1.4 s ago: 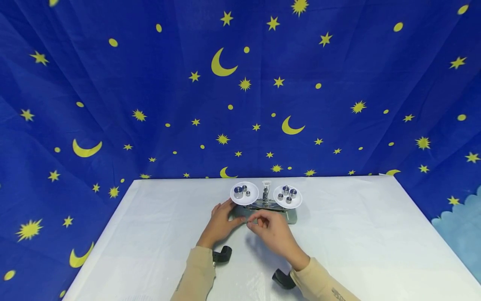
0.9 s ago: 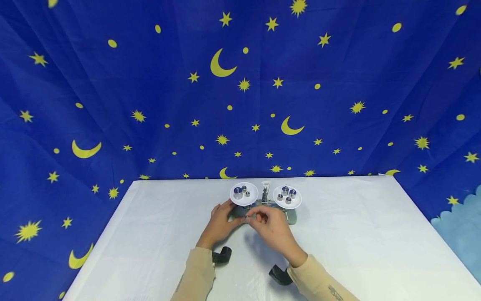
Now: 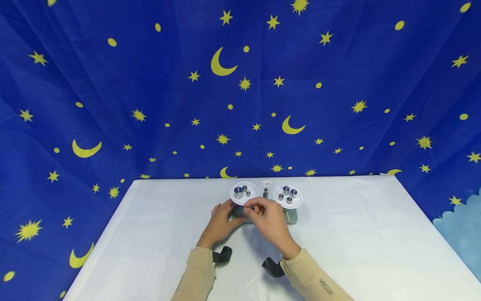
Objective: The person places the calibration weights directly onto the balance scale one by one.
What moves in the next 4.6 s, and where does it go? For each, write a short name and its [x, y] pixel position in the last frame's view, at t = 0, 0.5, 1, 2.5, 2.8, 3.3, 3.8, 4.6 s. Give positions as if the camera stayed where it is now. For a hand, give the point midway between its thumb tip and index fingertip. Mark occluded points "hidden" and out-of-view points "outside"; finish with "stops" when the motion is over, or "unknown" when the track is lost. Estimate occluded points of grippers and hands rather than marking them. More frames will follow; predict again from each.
right hand: [243, 209] [242, 205] [243, 201] [244, 199] stops

